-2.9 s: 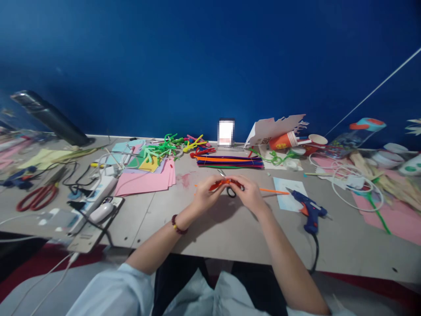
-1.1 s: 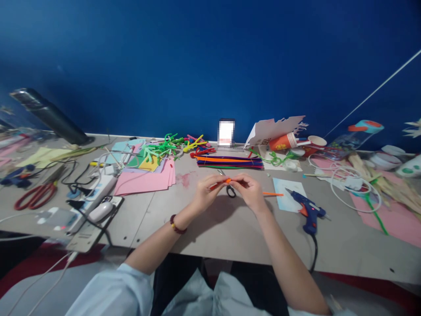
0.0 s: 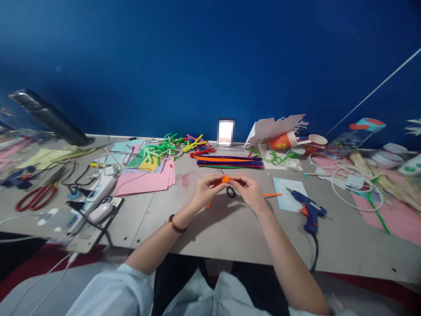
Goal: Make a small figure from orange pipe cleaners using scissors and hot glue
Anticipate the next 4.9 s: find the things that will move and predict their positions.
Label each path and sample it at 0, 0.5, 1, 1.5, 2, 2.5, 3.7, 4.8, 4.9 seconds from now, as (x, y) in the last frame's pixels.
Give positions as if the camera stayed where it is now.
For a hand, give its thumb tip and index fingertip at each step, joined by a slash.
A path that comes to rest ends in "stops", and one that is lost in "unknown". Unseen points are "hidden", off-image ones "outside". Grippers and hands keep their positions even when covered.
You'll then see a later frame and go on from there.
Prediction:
left hand: (228, 185)/(227, 177) (226, 182)/(224, 179) (225, 182)/(223, 177) (223, 180)/(222, 177) (223, 180)/(222, 177) (221, 178)/(221, 175) (224, 186)/(227, 181) stops

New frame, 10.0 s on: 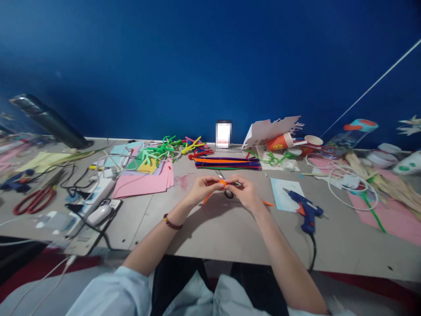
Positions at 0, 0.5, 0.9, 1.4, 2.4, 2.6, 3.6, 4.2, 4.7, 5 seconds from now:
orange pipe cleaner figure: (222, 183) (223, 188) (221, 188) (221, 186) (217, 180) (213, 176) (209, 172) (217, 180) stops
left hand: (223, 186)/(224, 184) (225, 186)/(226, 187) (224, 187)/(225, 187) (223, 187)/(225, 187) (219, 178)/(218, 177) (215, 174)/(215, 173) (210, 174)/(209, 170) (218, 183)/(219, 180) stops
right hand: (225, 186)/(225, 184) (226, 187)/(224, 188) (225, 188)/(221, 189) (226, 184)/(225, 185) (237, 177)/(238, 182) (232, 185)/(234, 191) (227, 192)/(229, 196) (223, 198)/(230, 202) (222, 200)/(232, 204) (221, 199)/(231, 205)

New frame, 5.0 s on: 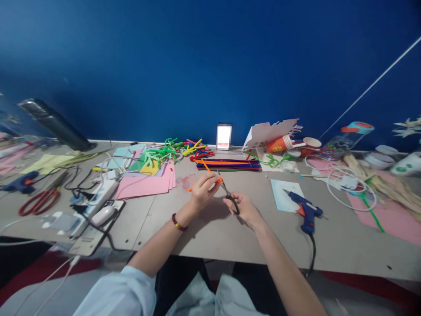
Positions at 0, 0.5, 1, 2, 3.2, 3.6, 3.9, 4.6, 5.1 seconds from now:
black-handled scissors: (228, 194) (230, 193) (229, 192) (240, 189) (236, 199) stops
left hand: (218, 183)/(221, 180) (221, 184)/(221, 180) (221, 185)/(221, 181) (214, 175)/(215, 178) (220, 181)/(219, 183) (221, 181)/(220, 184) (225, 185)/(224, 180) stops
right hand: (222, 199)/(232, 206) (226, 198)/(230, 205) (228, 196)/(227, 206) (239, 196)/(245, 195) (226, 183)/(225, 185) (225, 183)/(222, 181) (227, 183)/(223, 181) (228, 184)/(226, 183) (228, 182)/(227, 182)

